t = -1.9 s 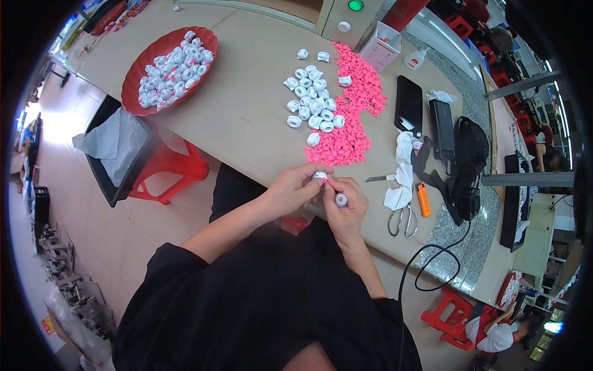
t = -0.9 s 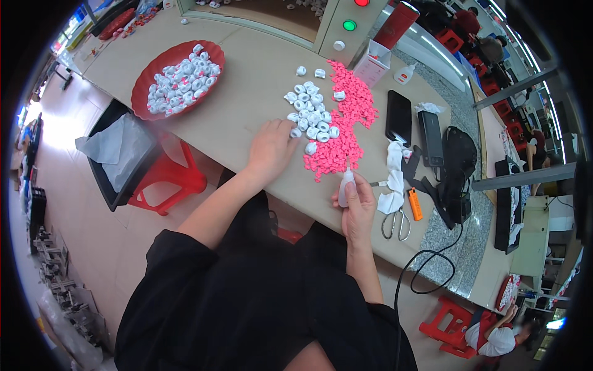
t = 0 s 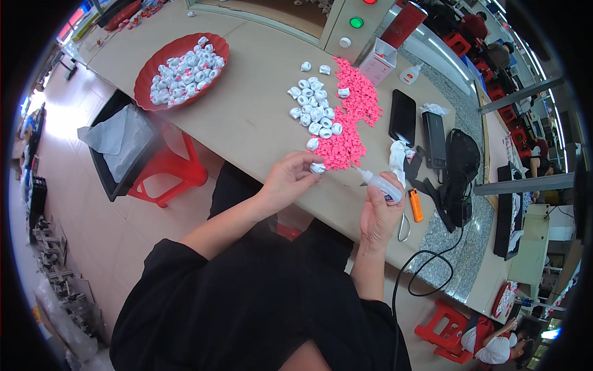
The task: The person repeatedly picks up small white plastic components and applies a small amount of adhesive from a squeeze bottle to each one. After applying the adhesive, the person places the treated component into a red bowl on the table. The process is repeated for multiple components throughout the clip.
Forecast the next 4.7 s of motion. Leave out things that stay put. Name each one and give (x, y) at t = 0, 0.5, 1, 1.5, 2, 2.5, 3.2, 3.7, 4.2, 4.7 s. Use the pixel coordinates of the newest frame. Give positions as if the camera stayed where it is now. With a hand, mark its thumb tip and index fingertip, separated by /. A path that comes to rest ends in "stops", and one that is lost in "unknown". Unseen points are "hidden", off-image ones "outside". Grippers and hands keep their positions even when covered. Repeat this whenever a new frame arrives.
translucent glue squeeze bottle: (383, 186) (360, 184) (356, 185) (355, 185) (353, 185) (354, 185) (355, 186) (353, 187) (366, 185) (366, 180)
right hand: (373, 186)/(383, 177) (355, 184)/(361, 176) (348, 184)/(357, 178) (347, 184)/(356, 178) (340, 185)/(356, 178) (340, 185)/(355, 180) (345, 186)/(355, 180) (341, 186)/(354, 181) (358, 183)/(366, 178) (369, 181)/(369, 169)

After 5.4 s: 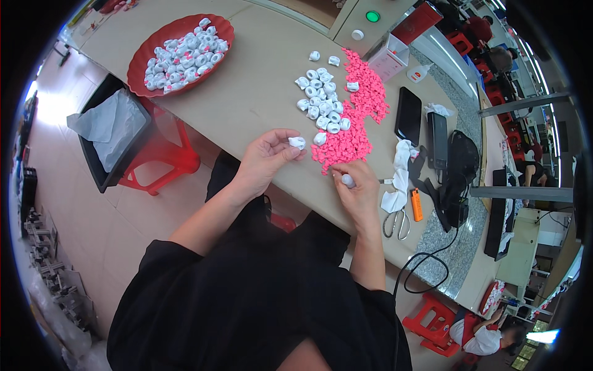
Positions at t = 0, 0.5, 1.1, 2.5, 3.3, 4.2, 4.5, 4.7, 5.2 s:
translucent glue squeeze bottle: (347, 181) (339, 181) (361, 190) (353, 187) (342, 196) (355, 184) (353, 190) (352, 192) (345, 196)
small white plastic component: (296, 143) (298, 144) (300, 145) (326, 176) stops
left hand: (297, 149)/(299, 135) (298, 151)/(301, 137) (300, 152)/(303, 138) (324, 180)/(333, 171) (325, 177)/(332, 170) (331, 174)/(338, 171) (331, 176)/(337, 171) (331, 177)/(337, 171) (327, 180)/(333, 170)
right hand: (335, 177)/(337, 170) (333, 181)/(329, 172) (343, 185)/(347, 176) (333, 181)/(335, 177) (330, 187)/(334, 180) (339, 176)/(337, 172) (335, 179)/(335, 175) stops

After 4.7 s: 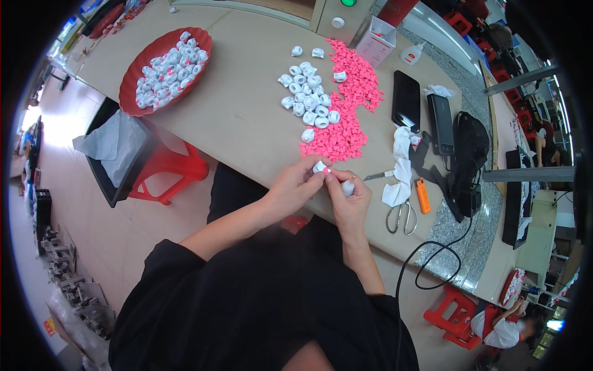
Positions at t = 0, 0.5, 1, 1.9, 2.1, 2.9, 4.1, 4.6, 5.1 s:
translucent glue squeeze bottle: (347, 187) (340, 193) (352, 188) (338, 192) (355, 177) (335, 175) (306, 226) stops
thin metal blade: (377, 175) (377, 175) (377, 175) (377, 175) (377, 175) (377, 175) (362, 194) (334, 205) (331, 204)
tiny pink plastic piece: (326, 171) (324, 173) (323, 172) (322, 172) (317, 156) hidden hidden hidden hidden
left hand: (323, 174)/(330, 167) (321, 178)/(328, 166) (325, 177)/(326, 178) (316, 171)/(326, 162) (309, 159)/(319, 156) (296, 168)/(298, 133) (317, 240)/(316, 226) (316, 242)/(307, 224) (311, 243)/(306, 224)
right hand: (328, 177)/(328, 172) (327, 179)/(328, 175) (335, 178)/(331, 176) (323, 182)/(330, 171) (341, 175)/(349, 160) (328, 183)/(339, 168) (364, 203)/(366, 199) (340, 214)/(345, 214) (335, 214)/(340, 215)

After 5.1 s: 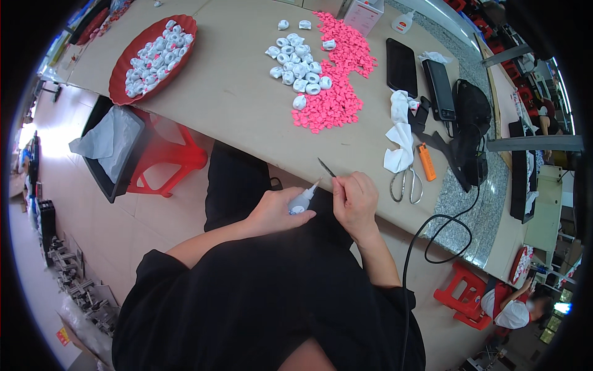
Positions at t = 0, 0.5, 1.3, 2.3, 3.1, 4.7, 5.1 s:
left hand: (312, 216)/(305, 196) (307, 212)/(303, 193) (303, 208)/(302, 188) (308, 213)/(306, 194) (306, 208)/(314, 201) (300, 194)/(305, 207) (297, 190)/(306, 206)

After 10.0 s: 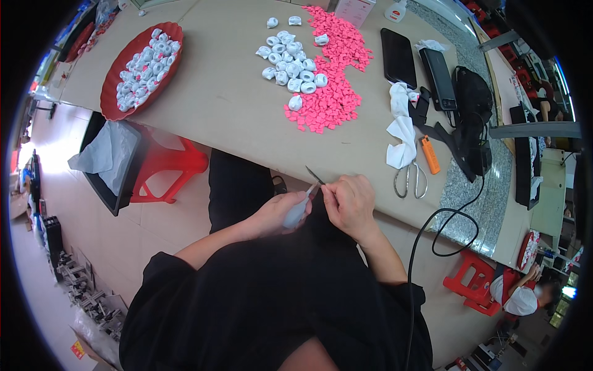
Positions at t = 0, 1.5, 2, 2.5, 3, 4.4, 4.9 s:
translucent glue squeeze bottle: (296, 211) (299, 209) (299, 208) (300, 204) (372, 143) (365, 149) (364, 150)
small white plastic component: (295, 103) (295, 103) (295, 103) (295, 103) (295, 104) (312, 139) (314, 139)
thin metal blade: (316, 176) (322, 173) (317, 176) (378, 145) hidden hidden hidden
left hand: (303, 194)/(308, 212) (308, 199)/(303, 204) (309, 201)/(300, 203) (302, 199)/(311, 195) (308, 116)/(303, 97) (314, 146)/(315, 131) (314, 146)/(316, 131)
right hand: (328, 187)/(334, 190) (328, 187)/(336, 191) (328, 187)/(335, 191) (395, 147)/(402, 142) (374, 151)/(374, 132) (357, 151)/(366, 139) (356, 151)/(366, 141)

